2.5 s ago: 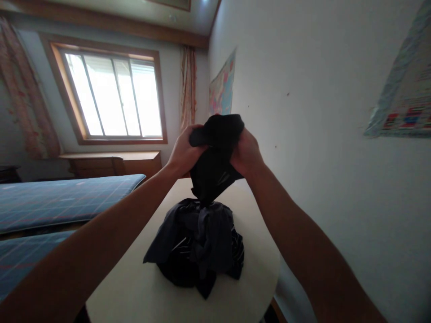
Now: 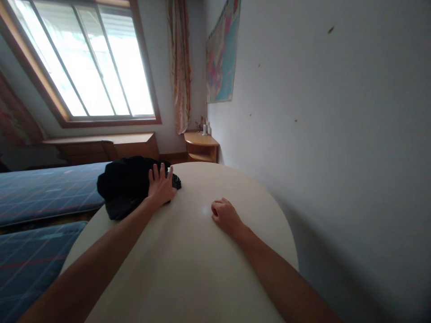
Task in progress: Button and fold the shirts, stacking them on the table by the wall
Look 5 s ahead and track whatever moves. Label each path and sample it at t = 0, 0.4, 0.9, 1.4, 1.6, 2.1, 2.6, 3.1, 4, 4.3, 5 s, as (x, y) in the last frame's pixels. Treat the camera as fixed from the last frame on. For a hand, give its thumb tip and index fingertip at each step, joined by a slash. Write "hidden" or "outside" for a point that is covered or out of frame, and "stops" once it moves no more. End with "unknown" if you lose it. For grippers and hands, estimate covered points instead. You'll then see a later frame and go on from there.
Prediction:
black polo shirt with gray-striped sleeves: (135, 172) (135, 172) (135, 172) (135, 172) (135, 172) (135, 172) (135, 172) (136, 177) (175, 196) (181, 199) (207, 225)
left hand: (175, 190)/(172, 169) (201, 217)/(202, 206) (196, 217)/(198, 206) (197, 218)/(198, 207) (197, 218)/(198, 206) (197, 218)/(198, 207) (168, 191)/(166, 176) (133, 177)/(138, 173) (197, 219)/(195, 195) (190, 219)/(194, 213) (185, 216)/(189, 213)
right hand: (215, 214)/(214, 216) (212, 211)/(211, 205) (207, 209)/(207, 207) stops

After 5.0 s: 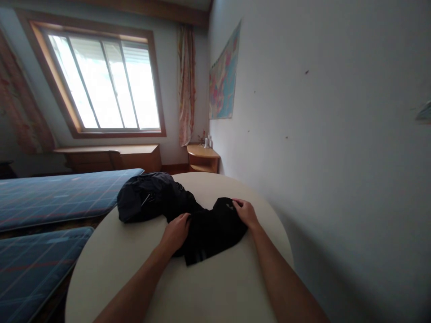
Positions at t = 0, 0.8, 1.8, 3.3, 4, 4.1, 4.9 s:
black polo shirt with gray-striped sleeves: (209, 230) (205, 241) (202, 229) (202, 206) (206, 207) (207, 207) (202, 212)
left hand: (189, 219)/(193, 217) (172, 204)/(173, 212) (190, 227)/(182, 206) (159, 205)/(159, 198) (180, 217)/(184, 215) (172, 209)/(175, 207) (163, 211)/(163, 198)
right hand: (233, 201)/(232, 200) (226, 205)/(227, 200) (225, 231)/(225, 216) (246, 200)/(245, 197) (239, 197)/(239, 196) (246, 194)/(247, 193) (219, 222)/(220, 217)

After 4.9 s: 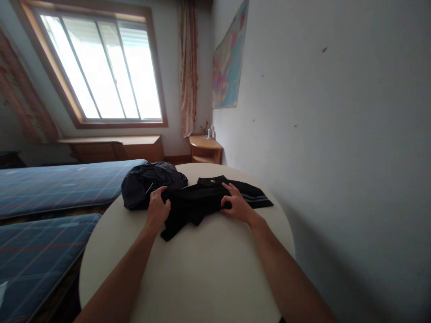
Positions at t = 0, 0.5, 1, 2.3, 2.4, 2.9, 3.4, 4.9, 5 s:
black polo shirt with gray-striped sleeves: (205, 201) (207, 203) (207, 204) (208, 201) (208, 202) (210, 207) (209, 207) (209, 235) (209, 236)
left hand: (167, 199)/(166, 187) (158, 195)/(159, 189) (161, 201)/(154, 187) unknown
right hand: (222, 211)/(223, 206) (247, 188)/(245, 186) (243, 193)/(246, 185) (253, 191)/(250, 188) (252, 193)/(249, 190) (245, 194)/(244, 189) (229, 198)/(225, 195) (215, 269)/(213, 237) (215, 280)/(214, 242)

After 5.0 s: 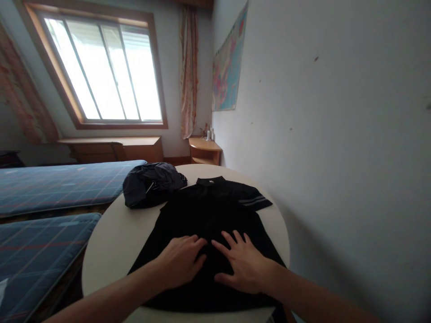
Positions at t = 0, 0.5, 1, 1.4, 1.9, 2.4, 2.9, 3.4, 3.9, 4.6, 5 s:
black polo shirt with gray-striped sleeves: (207, 233) (211, 241) (207, 243) (208, 244) (209, 242) (205, 240) (206, 240) (209, 239) (210, 233) stops
left hand: (202, 257)/(208, 244) (203, 254)/(206, 233) (169, 198)/(168, 200) (175, 203)/(170, 203) (176, 175)/(176, 175) (189, 174)/(191, 174) (205, 204)/(202, 195) (211, 206)/(205, 195) (203, 192)/(205, 187) (207, 213)/(207, 200) (206, 203)/(207, 193)
right hand: (213, 274)/(213, 239) (222, 218)/(225, 214) (214, 204)/(215, 197) (220, 211)/(217, 201) (218, 216)/(215, 201) (201, 216)/(202, 201) (205, 218)/(211, 200) (206, 215)/(216, 201) (215, 197)/(218, 190) (213, 211)/(222, 200) (213, 206)/(220, 196)

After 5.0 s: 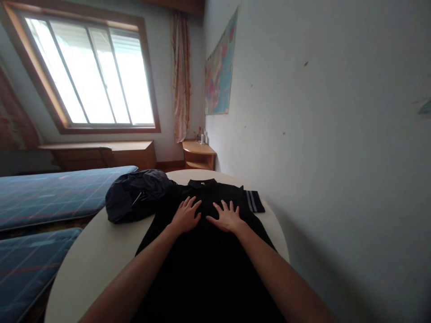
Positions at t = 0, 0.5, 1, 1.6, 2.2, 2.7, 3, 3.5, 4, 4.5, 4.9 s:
black polo shirt with gray-striped sleeves: (205, 245) (205, 245) (205, 245) (205, 237) (205, 233) (205, 230) (205, 228) (206, 225) (207, 221) (207, 221) (207, 225)

